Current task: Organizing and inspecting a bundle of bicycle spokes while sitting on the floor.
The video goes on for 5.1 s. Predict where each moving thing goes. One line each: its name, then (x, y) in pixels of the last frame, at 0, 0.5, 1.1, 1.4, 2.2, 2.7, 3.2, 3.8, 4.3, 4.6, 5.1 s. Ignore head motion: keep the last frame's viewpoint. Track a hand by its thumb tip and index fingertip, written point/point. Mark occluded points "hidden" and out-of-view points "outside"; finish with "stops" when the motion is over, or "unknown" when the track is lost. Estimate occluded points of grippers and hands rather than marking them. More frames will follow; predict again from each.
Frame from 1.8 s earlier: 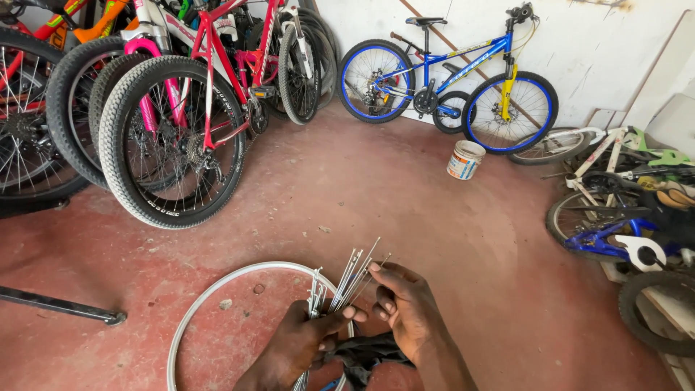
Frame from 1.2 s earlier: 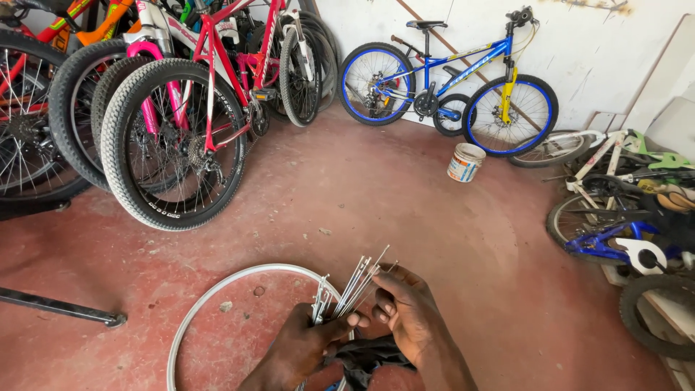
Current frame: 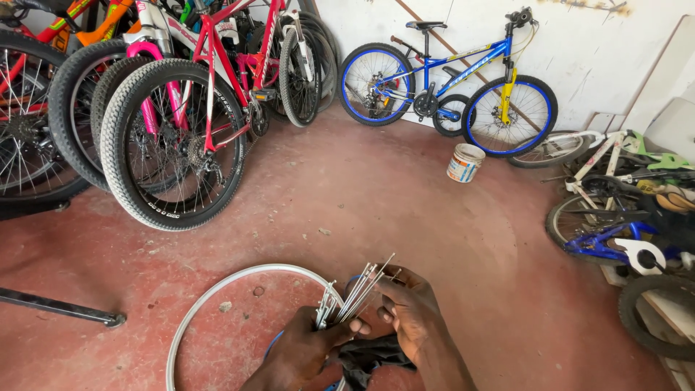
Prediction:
bundle of silver bicycle spokes: (333, 317) (329, 315) (282, 313) (253, 298) (241, 293) (244, 293) (174, 302) (277, 314) (265, 315) stops
single silver spoke: hidden hidden hidden hidden hidden hidden (345, 271) (320, 254) (298, 261) (298, 259) (301, 264)
left hand: (358, 328)/(346, 342) (347, 331)/(357, 333) (261, 270)/(279, 266) (181, 260)/(208, 283) (160, 257)/(190, 291) (185, 256)/(198, 284) (145, 269)/(161, 290) (288, 265)/(294, 252) (272, 263)/(281, 263) (269, 262)/(281, 261) (275, 266)/(284, 265)
right hand: (376, 279)/(372, 270) (383, 265)/(383, 270) (364, 285)/(360, 283) (380, 277)/(375, 293) (350, 292)/(339, 288) (341, 296)/(337, 284) (431, 262)/(426, 272) (403, 269)/(397, 268) (393, 311)/(393, 300) (390, 292)/(384, 294) (389, 290)/(383, 282)

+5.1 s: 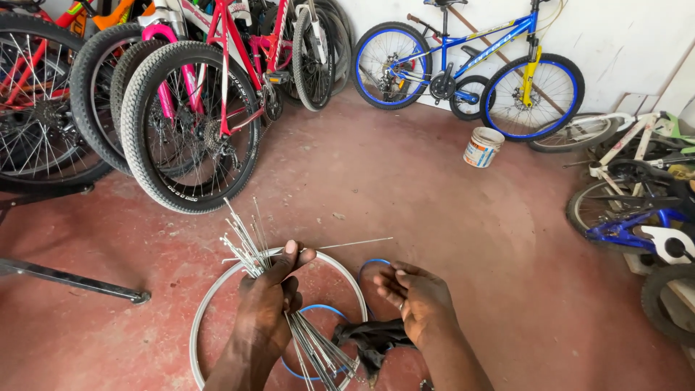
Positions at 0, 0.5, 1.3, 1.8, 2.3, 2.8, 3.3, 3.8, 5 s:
bundle of silver bicycle spokes: (282, 302) (279, 300) (274, 297) (271, 297) (273, 294) (270, 293) (269, 295) (272, 296) (276, 294)
single silver spoke: (315, 249) (308, 251) (304, 251) (301, 252) (307, 253) (305, 253) (303, 255) (300, 252) (307, 255)
left hand: (289, 250)/(298, 250) (290, 248)/(299, 256) (283, 242)/(294, 257) (280, 240)/(294, 258) (280, 241)/(295, 246) (276, 241)/(285, 251) (278, 244)/(283, 253) (283, 245)/(290, 241) (289, 248)/(298, 240)
right hand: (403, 276)/(397, 268) (394, 258)/(391, 247) (391, 255)/(387, 247) (385, 257)/(381, 247) (388, 253)/(386, 278) (386, 249)/(385, 281) (388, 245)/(380, 287) (383, 254)/(378, 266) (392, 253)/(386, 268)

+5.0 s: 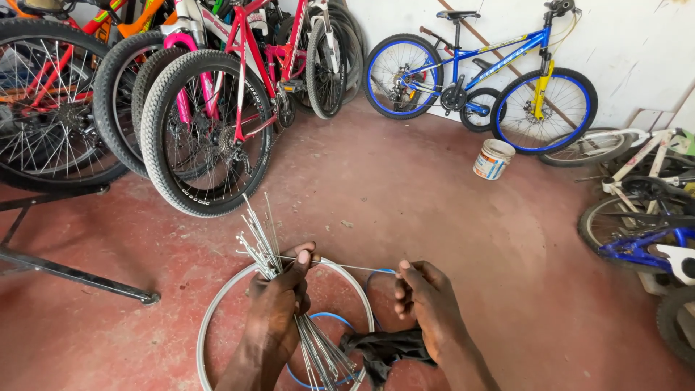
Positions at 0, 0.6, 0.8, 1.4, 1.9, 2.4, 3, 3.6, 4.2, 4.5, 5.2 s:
bundle of silver bicycle spokes: (289, 301) (287, 301) (288, 302) (301, 302) (327, 309) (334, 315) (339, 317) (350, 322) (351, 323) (355, 323) (357, 324)
single silver spoke: (320, 263) (322, 263) (321, 262) (328, 265) (373, 282) (356, 300) (373, 330) (372, 335) (373, 336) (376, 339) (377, 342)
left hand: (304, 255)/(312, 247) (302, 255)/(308, 246) (301, 255)/(307, 245) (321, 261)/(327, 256) (352, 275)/(355, 297) (357, 282)/(379, 299) (370, 296)/(374, 307) (384, 325)/(384, 336) (381, 328)/(385, 328) (387, 329)/(391, 335) (390, 328)/(391, 345)
right hand: (405, 264)/(399, 278) (417, 250)/(402, 292) (404, 263)/(400, 281) (411, 261)/(402, 267) (509, 268)/(490, 271) (445, 269)/(427, 275) (405, 264)/(390, 251) (419, 260)/(407, 255) (412, 259)/(396, 253) (420, 258)/(403, 246) (408, 264)/(403, 257)

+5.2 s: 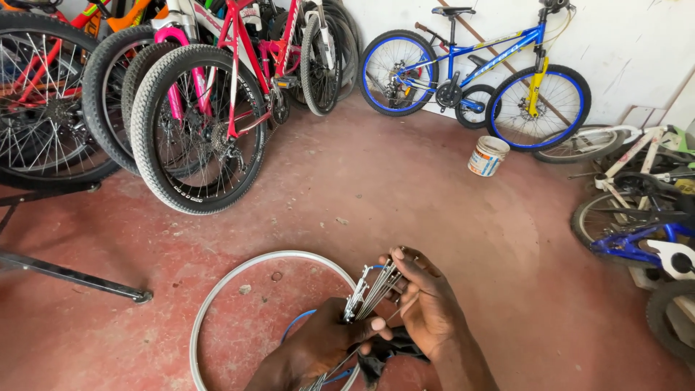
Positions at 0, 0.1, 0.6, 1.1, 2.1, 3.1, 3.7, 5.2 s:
bundle of silver bicycle spokes: (352, 319) (352, 320) (354, 320) (359, 321) (342, 310) (337, 330) (299, 294) (453, 268)
left hand: (385, 323)/(386, 340) (385, 322)/(386, 342) (380, 322)/(382, 344) (382, 327)/(379, 337) (369, 296)/(372, 320) (312, 269)/(335, 286) (248, 281)/(252, 287) (342, 289)/(386, 296)
right hand: (403, 259)/(397, 252) (411, 258)/(396, 246) (410, 254)/(398, 251) (407, 256)/(407, 260) (381, 270)/(370, 269) (418, 260)/(414, 260) (395, 256)/(373, 281) (466, 232)/(454, 259)

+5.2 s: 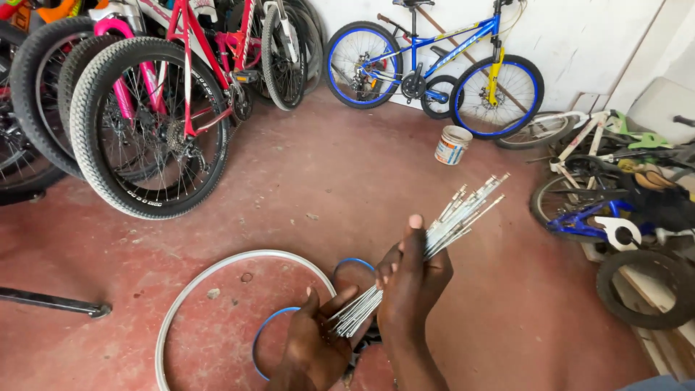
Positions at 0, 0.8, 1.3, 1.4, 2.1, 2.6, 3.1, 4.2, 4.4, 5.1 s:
bundle of silver bicycle spokes: (413, 258) (350, 262) (319, 257) (322, 261) (334, 250) (310, 208) (263, 178) (281, 134) (283, 145) (278, 160)
single silver spoke: hidden hidden (360, 257) (360, 257) (361, 225) (312, 225) (260, 133) hidden hidden hidden
left hand: (308, 289)/(352, 291) (315, 253)/(344, 277) (329, 237)/(335, 260) (331, 242)/(338, 265) (345, 241)/(350, 243) (322, 193)/(326, 197) (273, 174)/(285, 178) (298, 137)/(288, 187) (298, 144)/(288, 191) (288, 166)/(291, 191)
right hand: (420, 222)/(410, 250) (339, 228)/(338, 262) (395, 224)/(388, 232) (377, 256)/(375, 257) (359, 253)/(362, 266) (323, 237)/(325, 236) (284, 234)/(284, 235) (369, 90)/(369, 61) (363, 95)/(358, 69) (360, 119)/(352, 101)

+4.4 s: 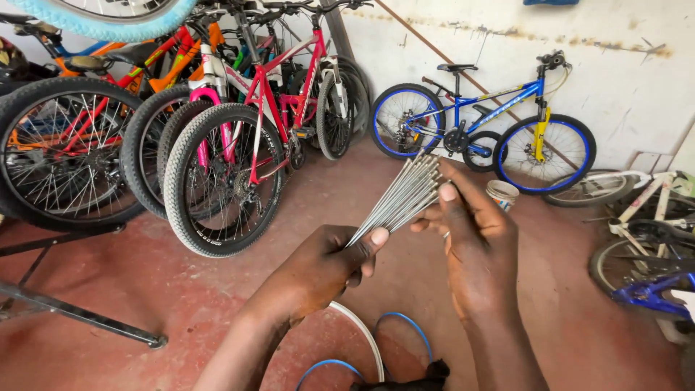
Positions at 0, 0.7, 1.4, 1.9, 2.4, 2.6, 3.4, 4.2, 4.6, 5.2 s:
bundle of silver bicycle spokes: (364, 234) (355, 242) (349, 277) (358, 279) (375, 261) (377, 262) (391, 258) (376, 256) (370, 274) (335, 276)
left hand: (378, 234)/(365, 276) (365, 251)/(365, 273) (382, 289)/(358, 306) (400, 287)/(381, 293) (393, 267)/(380, 300) (394, 265)/(392, 295) (398, 267)/(387, 296) (390, 259)/(396, 272) (380, 252)/(394, 258) (329, 238)/(335, 231)
right hand: (446, 194)/(437, 165) (436, 209)/(426, 189) (491, 183)/(436, 173) (509, 191)/(423, 177) (414, 227)/(404, 185) (418, 219)/(412, 183) (437, 212)/(416, 195) (398, 237)/(387, 238) (385, 237)/(377, 257) (343, 285)/(340, 298)

